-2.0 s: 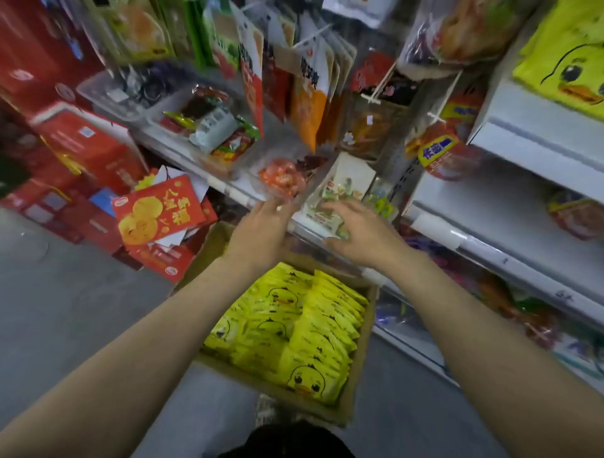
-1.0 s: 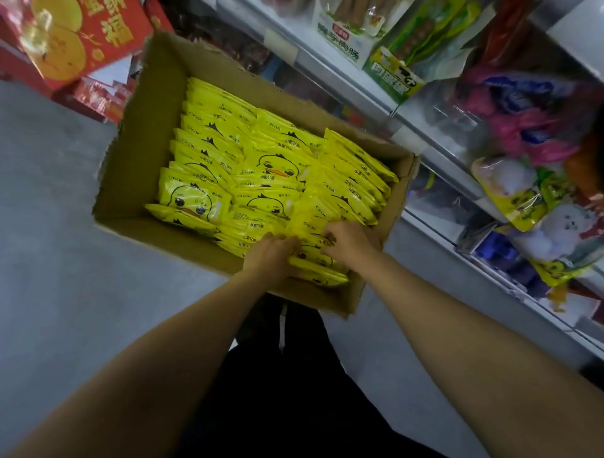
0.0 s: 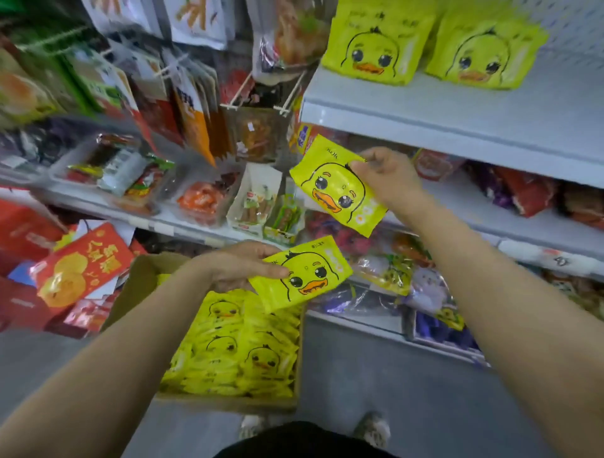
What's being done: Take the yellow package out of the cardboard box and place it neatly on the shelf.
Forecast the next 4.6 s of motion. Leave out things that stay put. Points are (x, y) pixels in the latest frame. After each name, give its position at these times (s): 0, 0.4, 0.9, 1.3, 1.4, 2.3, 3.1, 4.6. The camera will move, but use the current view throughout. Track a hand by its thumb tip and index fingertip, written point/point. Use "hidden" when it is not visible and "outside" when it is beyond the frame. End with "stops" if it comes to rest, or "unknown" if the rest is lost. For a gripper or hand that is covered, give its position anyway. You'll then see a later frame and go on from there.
yellow duck wipes pack: (302, 274) (469, 199) (491, 96) (473, 69) (475, 68) hidden hidden hidden
yellow duck wipes pack: (340, 186) (518, 119) outside outside (596, 20) (487, 77) (478, 76) (484, 70)
left hand: (290, 282)/(297, 271) (483, 211)/(447, 189) (486, 94)/(479, 72) (463, 69)/(468, 37) (465, 68)/(472, 32) (477, 95)/(487, 29) (469, 89)/(479, 25) (481, 73)/(467, 16)
right hand: (351, 166)/(354, 168) (550, 103)/(509, 112) outside outside (596, 27)/outside (484, 75)/(511, 23) (477, 70)/(514, 18) (516, 70)/(520, 26)

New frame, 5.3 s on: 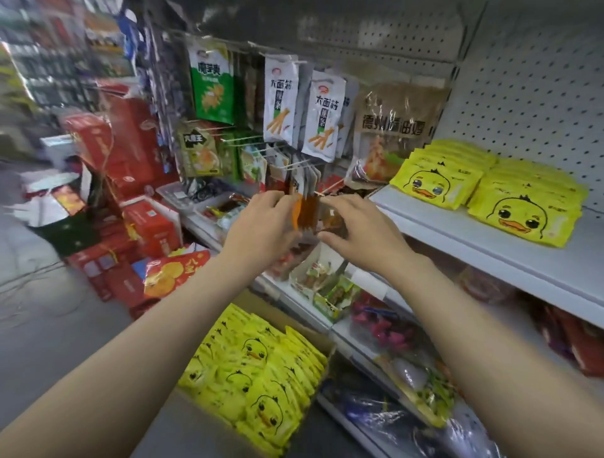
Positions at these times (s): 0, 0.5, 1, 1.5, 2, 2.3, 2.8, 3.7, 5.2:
yellow duck wipes pack: (255, 349) (255, 349) (255, 349) (253, 350) (238, 338) (245, 342) (349, 299) outside outside
yellow duck wipes pack: hidden hidden hidden hidden (248, 330) (273, 302) (369, 250) outside outside
left hand: (300, 234)/(295, 193) (243, 268)/(245, 246) (241, 363)/(240, 344) (246, 352)/(244, 335) (224, 341)/(218, 338) (240, 320)/(233, 323) (334, 298)/(346, 298) outside (598, 206)/outside
right hand: (318, 230)/(323, 195) (260, 267)/(269, 248) (258, 362)/(268, 351) (261, 333)/(269, 328) (254, 324)/(259, 326) (283, 290)/(285, 294) (368, 252)/(379, 247) outside outside

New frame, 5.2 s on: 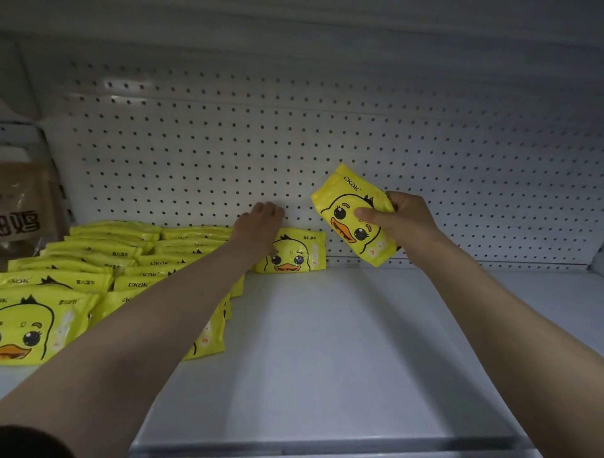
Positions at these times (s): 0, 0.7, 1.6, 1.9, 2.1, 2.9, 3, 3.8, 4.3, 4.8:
yellow duck wipes pack: (289, 251) (283, 232) (274, 232) hidden hidden hidden hidden hidden hidden hidden
yellow duck wipes pack: (357, 215) (298, 260) (286, 259) (289, 248) stops
left hand: (276, 253)/(277, 214) (267, 260)/(269, 230) (263, 252)/(260, 227) (249, 256)/(246, 223) (216, 284)/(209, 239) unknown
right hand: (356, 213)/(362, 205) (289, 263)/(295, 252) (284, 261)/(287, 227) (277, 245)/(283, 218) (264, 262)/(264, 227) unknown

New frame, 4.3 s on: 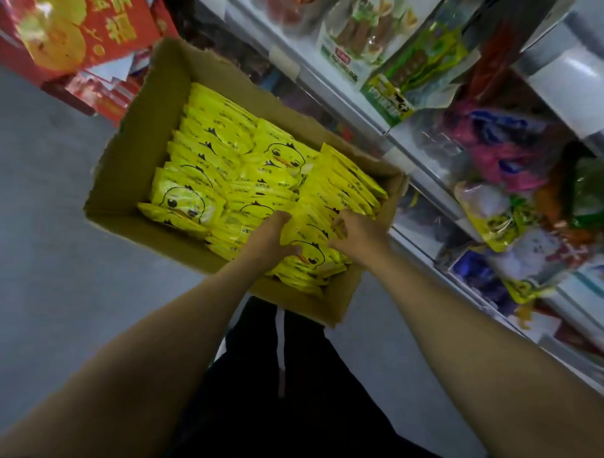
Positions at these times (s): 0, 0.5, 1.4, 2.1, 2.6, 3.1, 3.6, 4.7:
yellow duck wipes pack: (308, 250) (314, 262) (395, 272) outside outside outside outside hidden
yellow duck wipes pack: hidden (314, 236) (465, 215) hidden hidden hidden hidden hidden
left hand: (301, 254)/(288, 220) (304, 262)/(300, 240) (381, 276)/(385, 250) outside unknown
right hand: (326, 245)/(337, 228) (324, 237)/(335, 226) (454, 199)/(476, 181) unknown

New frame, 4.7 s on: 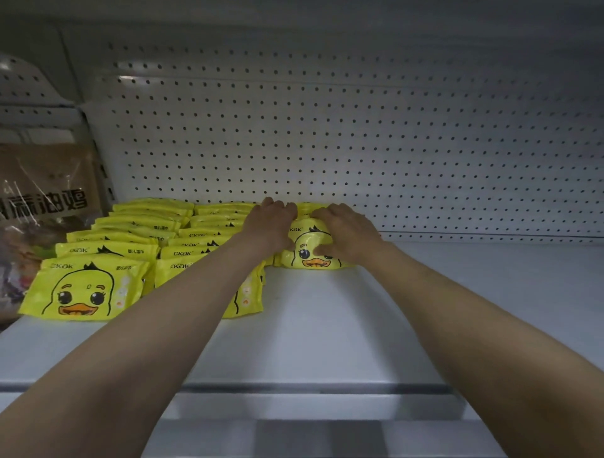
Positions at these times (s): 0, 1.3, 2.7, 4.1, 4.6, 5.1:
yellow duck wipes pack: hidden hidden outside outside outside (354, 335)
yellow duck wipes pack: hidden hidden outside hidden hidden (533, 321)
right hand: (315, 251)/(314, 212) outside outside outside (319, 391)/(331, 334) (421, 257)/(430, 228)

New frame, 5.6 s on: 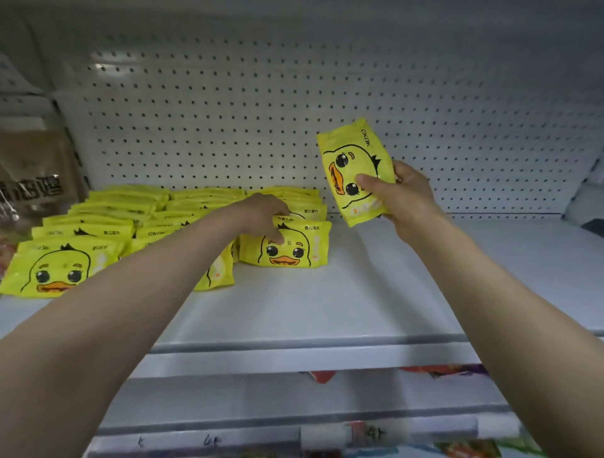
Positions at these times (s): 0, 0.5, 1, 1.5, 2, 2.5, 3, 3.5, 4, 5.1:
yellow duck wipes pack: (359, 173) (358, 171) (292, 236) (270, 243) (281, 255) (281, 255) (281, 255) hidden hidden hidden
left hand: (285, 240)/(289, 209) (280, 231)/(275, 204) (248, 238)/(230, 214) (249, 245)/(231, 218) (247, 238)/(227, 212) (93, 368)/(56, 293) outside outside outside outside
right hand: (357, 179)/(366, 167) (357, 181)/(362, 168) (302, 244)/(300, 220) (286, 246)/(275, 208) (292, 245)/(277, 203) (164, 324)/(146, 254) outside outside outside outside

